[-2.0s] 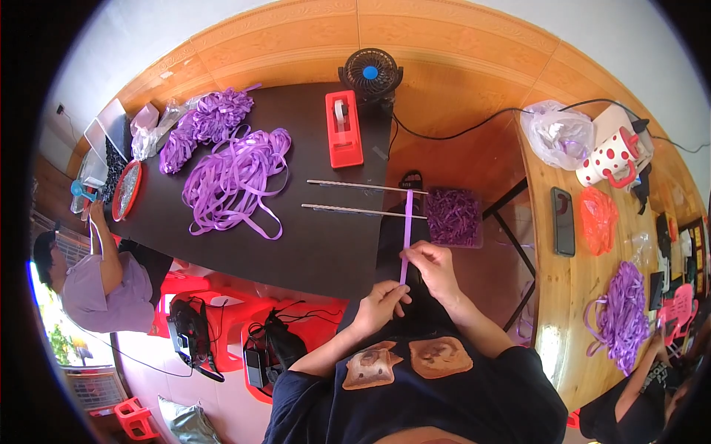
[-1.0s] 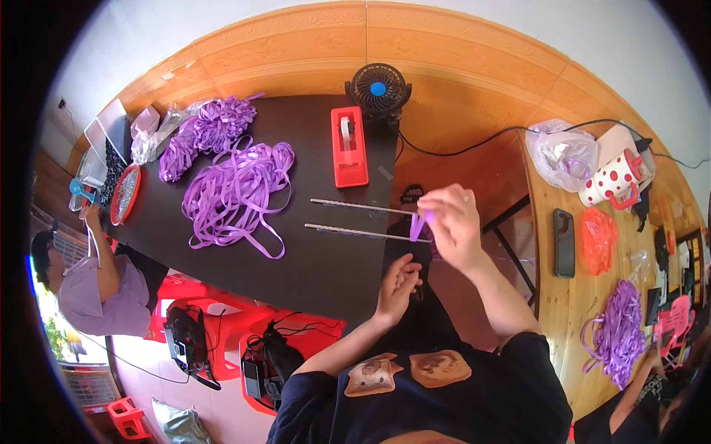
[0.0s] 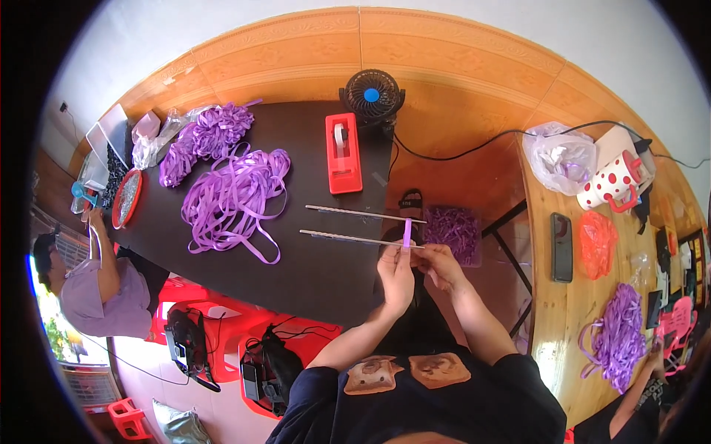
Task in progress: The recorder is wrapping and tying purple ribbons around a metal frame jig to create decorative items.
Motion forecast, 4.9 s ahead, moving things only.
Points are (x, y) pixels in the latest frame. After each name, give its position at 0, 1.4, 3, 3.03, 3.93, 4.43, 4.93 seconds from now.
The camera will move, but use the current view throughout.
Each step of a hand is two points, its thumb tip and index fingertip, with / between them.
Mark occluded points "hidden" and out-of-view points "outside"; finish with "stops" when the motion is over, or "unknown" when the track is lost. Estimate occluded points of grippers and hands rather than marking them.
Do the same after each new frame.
left hand: (409, 247)/(415, 245) (383, 238)/(403, 256) (388, 238)/(414, 239) (388, 239)/(413, 239) (381, 239)/(412, 248) stops
right hand: (417, 251)/(411, 254) (408, 254)/(405, 260) (343, 170)/(345, 176) (344, 174)/(347, 181) (416, 235)/(421, 235) (410, 237)/(418, 236) (403, 234)/(417, 233)

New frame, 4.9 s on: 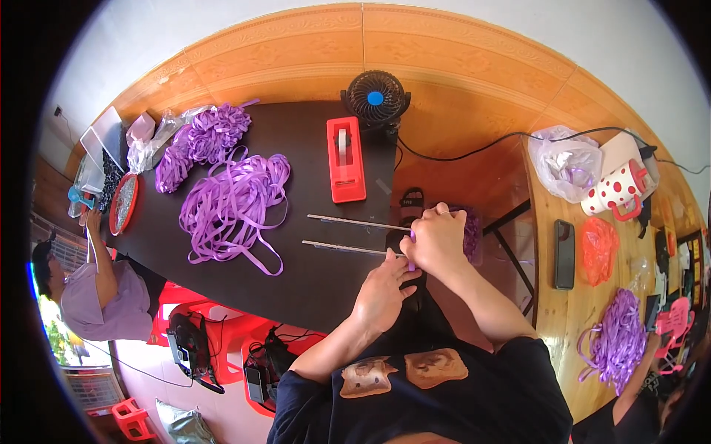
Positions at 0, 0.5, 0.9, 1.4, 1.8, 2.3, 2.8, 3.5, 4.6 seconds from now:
left hand: (385, 252)/(415, 259) (388, 252)/(415, 259) (387, 254)/(416, 259) (387, 256)/(415, 260) (388, 255)/(416, 259) (389, 253)/(417, 259) (389, 253)/(416, 258) (388, 253)/(416, 258) (408, 271)/(427, 269)
right hand: (407, 241)/(422, 240) (423, 231)/(436, 243) (427, 242)/(422, 245) (406, 247)/(406, 250) (404, 242)/(396, 232) (420, 239)/(414, 217) (429, 216)/(405, 219) (412, 236)/(412, 212) (422, 237)/(406, 216)

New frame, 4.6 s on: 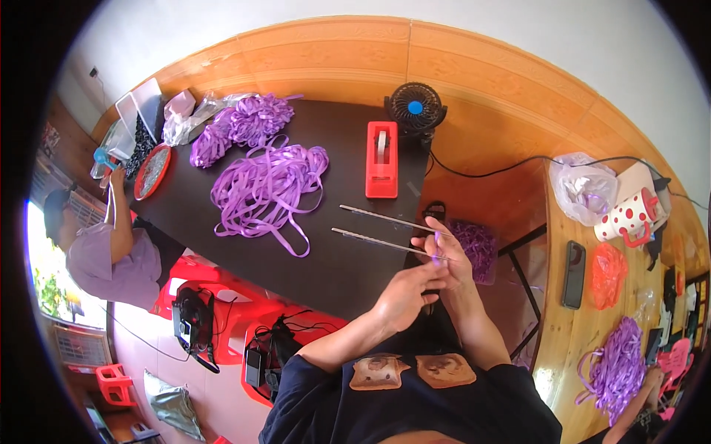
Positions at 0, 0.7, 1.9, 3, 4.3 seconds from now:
purple ribbon: (437, 248) (481, 253) hidden hidden hidden
purple ribbon: hidden hidden (421, 290) (461, 278) (430, 250)
left hand: (428, 269)/(446, 270) (319, 205)/(315, 203) (431, 294)/(443, 263) (458, 290)/(464, 286) (429, 269)/(432, 268)
right hand: (444, 241)/(431, 220) (486, 244)/(482, 227) (457, 264)/(453, 258) (480, 245)/(474, 241) (428, 232)/(426, 228)

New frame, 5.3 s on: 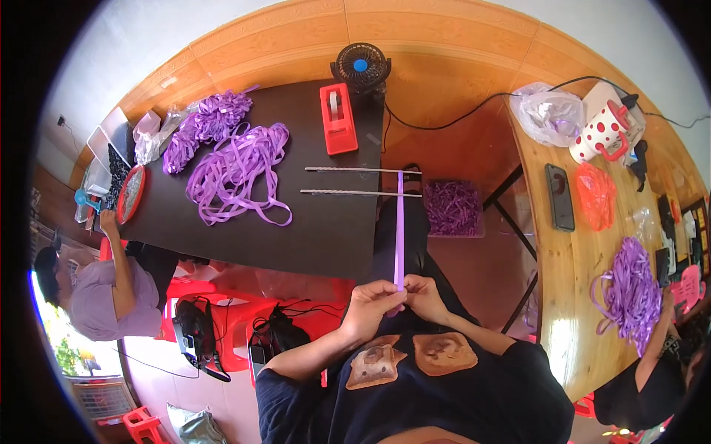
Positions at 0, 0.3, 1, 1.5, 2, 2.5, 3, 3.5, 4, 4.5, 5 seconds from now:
purple ribbon: (400, 239) (396, 238) (397, 245) (397, 246) (400, 233) (406, 164) (404, 170) (404, 197) (403, 205) (403, 215) (402, 213)
left hand: (400, 294)/(402, 295) (390, 289)/(394, 287) (395, 288)/(394, 286) (397, 295)/(394, 296) (397, 300)/(396, 298) (408, 235)/(410, 225) (407, 191)/(396, 174) (405, 200)/(409, 196) (403, 222)/(410, 219) (403, 222)/(412, 221) (401, 253)/(407, 254)
right hand: (395, 295)/(396, 295) (395, 298)/(398, 295) (389, 321)/(392, 317) (414, 246)/(409, 235) (403, 259)/(399, 252) (407, 139)/(405, 137) (399, 159)/(400, 160) (414, 210)/(411, 213) (406, 252)/(406, 244) (407, 282)/(407, 271) (420, 266)/(417, 252)

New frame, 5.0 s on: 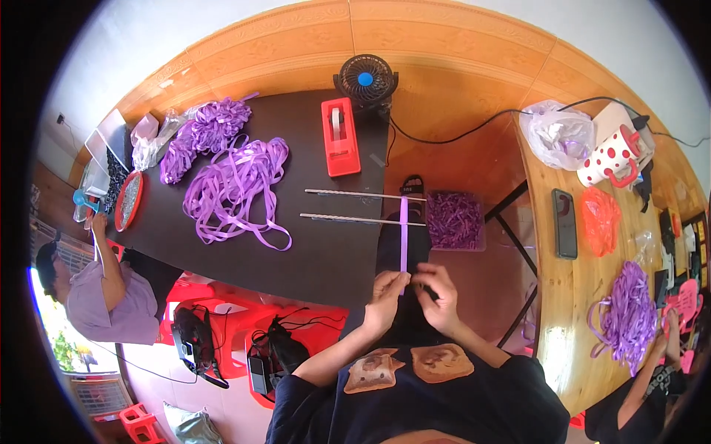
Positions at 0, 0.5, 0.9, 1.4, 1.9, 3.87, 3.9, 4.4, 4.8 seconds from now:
purple ribbon: (403, 236) (403, 235) (406, 209) (404, 202) (403, 217) stops
left hand: (402, 277)/(407, 277) (398, 289)/(406, 288) (404, 259)/(405, 247) (407, 216)/(398, 199) (404, 213)/(407, 209) (387, 223)/(401, 230) (387, 222)/(401, 229) (375, 213)/(410, 224) (378, 216)/(415, 225)
right hand: (420, 291)/(417, 278) (405, 267)/(401, 261) (407, 205)/(411, 204) (400, 187)/(404, 190) (403, 209)/(399, 213) (403, 235)/(402, 242) (402, 235)/(402, 242) (439, 220)/(436, 223) (364, 141)/(363, 146)

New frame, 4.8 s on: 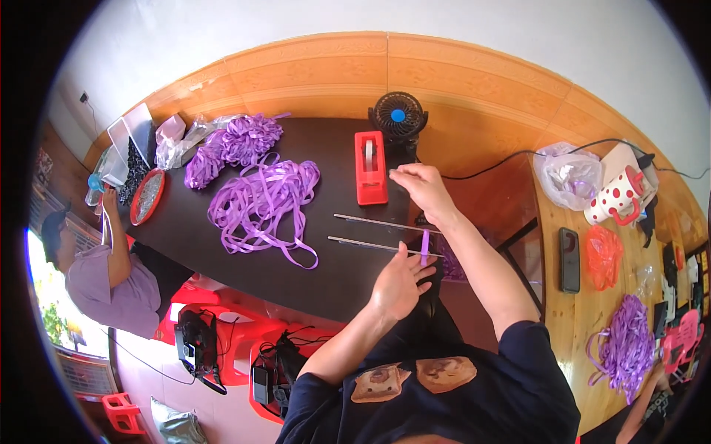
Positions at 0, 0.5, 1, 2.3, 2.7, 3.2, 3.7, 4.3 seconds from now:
right hand: (393, 175)/(391, 179) (372, 173)/(373, 177) (376, 197)/(379, 204) (430, 249)/(437, 247) (429, 249)/(436, 247) (422, 248)/(433, 248) (422, 239)/(445, 242) (436, 251)/(431, 250)

